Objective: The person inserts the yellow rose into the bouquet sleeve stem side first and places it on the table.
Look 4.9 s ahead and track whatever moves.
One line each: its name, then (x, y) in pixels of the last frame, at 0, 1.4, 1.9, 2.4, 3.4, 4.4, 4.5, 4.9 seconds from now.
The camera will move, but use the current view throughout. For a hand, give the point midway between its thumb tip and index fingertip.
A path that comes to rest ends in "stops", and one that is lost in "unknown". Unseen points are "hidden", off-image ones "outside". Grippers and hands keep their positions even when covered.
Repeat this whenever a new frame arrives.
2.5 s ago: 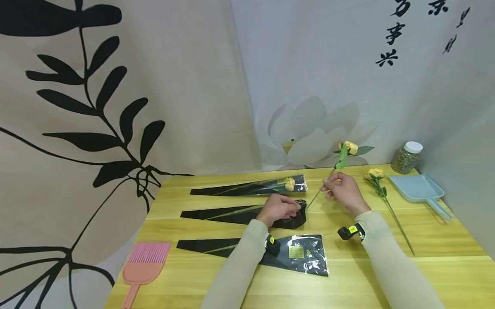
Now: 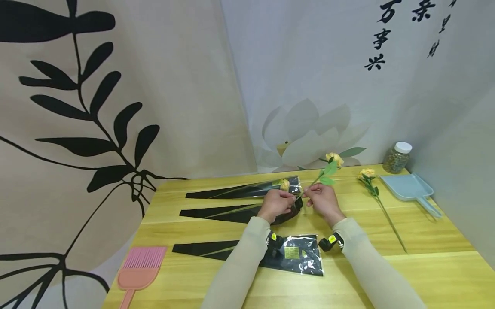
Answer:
yellow rose: (319, 179) (313, 179) (309, 181) (304, 185) (304, 184) (299, 188) stops
left hand: (290, 198) (290, 194) (291, 192) (291, 188) (288, 189) (287, 184) stops
right hand: (301, 190) (301, 181) (298, 187) (293, 192) (300, 179) (293, 188) stops

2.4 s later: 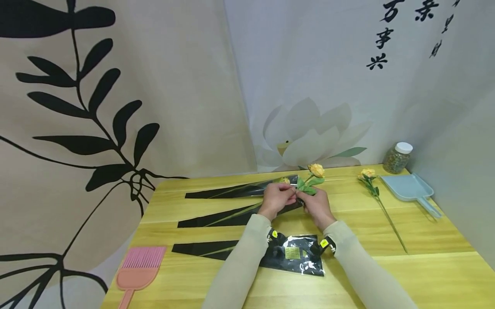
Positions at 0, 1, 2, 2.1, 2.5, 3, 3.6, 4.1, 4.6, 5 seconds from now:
yellow rose: (305, 185) (305, 184) (300, 188) (300, 188) (299, 187) (297, 190) (295, 191) (294, 193) (293, 194) (287, 200)
right hand: (293, 192) (301, 179) (293, 188) (292, 189) (291, 189) (302, 182) (300, 182) (296, 188) (289, 191) (284, 196)

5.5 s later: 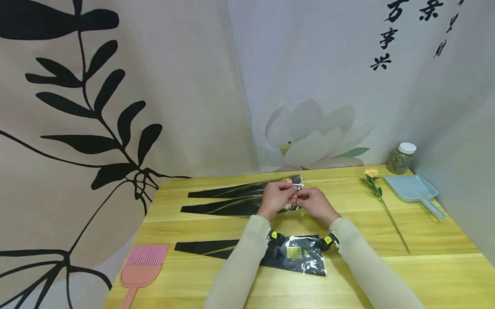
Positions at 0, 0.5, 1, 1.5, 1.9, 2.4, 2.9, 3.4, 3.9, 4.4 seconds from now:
yellow rose: (289, 204) (292, 209) (292, 210) (286, 208) (284, 206) (281, 205) (275, 207) stops
left hand: (292, 187) (300, 192) (294, 190) (281, 201) (278, 203) (275, 203) (267, 210) (280, 243) stops
right hand: (287, 198) (298, 195) (303, 195) (299, 197) (303, 197) (306, 200) (310, 215) (307, 236) (307, 241) (309, 241)

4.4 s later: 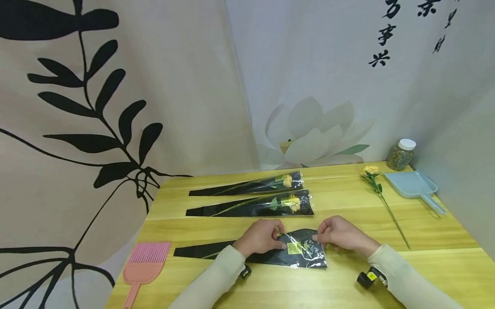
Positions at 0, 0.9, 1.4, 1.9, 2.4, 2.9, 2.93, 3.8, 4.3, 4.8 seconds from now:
black bouquet sleeve: (255, 252) (258, 244) (255, 234) (252, 233) (253, 231) (252, 229) (252, 228) (252, 236) (249, 238) (248, 236)
left hand: (280, 241) (280, 237) (297, 232) (298, 232) (299, 228) stops
right hand: (310, 237) (311, 236) (307, 232) (304, 229) (300, 231) (298, 228) (298, 228) (306, 230) (307, 228) (321, 214)

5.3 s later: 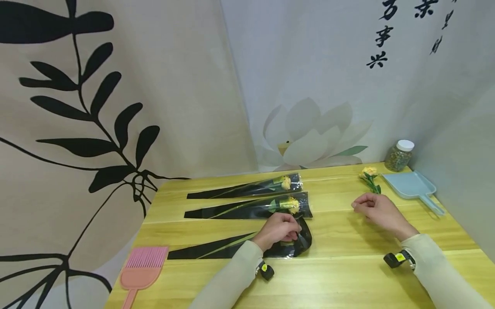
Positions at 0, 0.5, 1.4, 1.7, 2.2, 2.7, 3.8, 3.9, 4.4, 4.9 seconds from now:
yellow rose: (377, 191) (377, 191) (381, 200) (380, 199) (365, 189) (349, 185) (327, 193) (326, 194) (327, 196) (325, 200)
right hand: (347, 204) (373, 201) (383, 216) (376, 212) (357, 205) (337, 200) (312, 206) (311, 207) (309, 211) (305, 213)

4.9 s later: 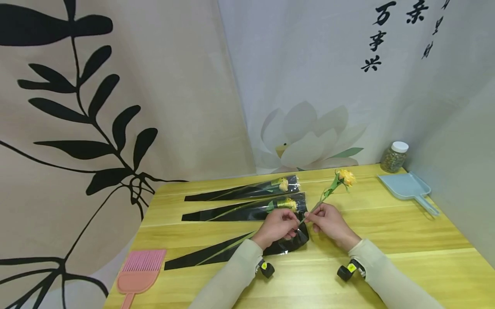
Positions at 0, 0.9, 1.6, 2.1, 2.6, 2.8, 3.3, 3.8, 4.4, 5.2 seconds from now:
yellow rose: (323, 200) (320, 203) (319, 200) (320, 199) (317, 201) (315, 203) (312, 206) (311, 205) (313, 204) (309, 204)
left hand: (294, 223) (295, 217) (294, 217) (294, 217) (294, 214) (294, 214) (295, 212) (294, 211) (294, 211) (296, 207)

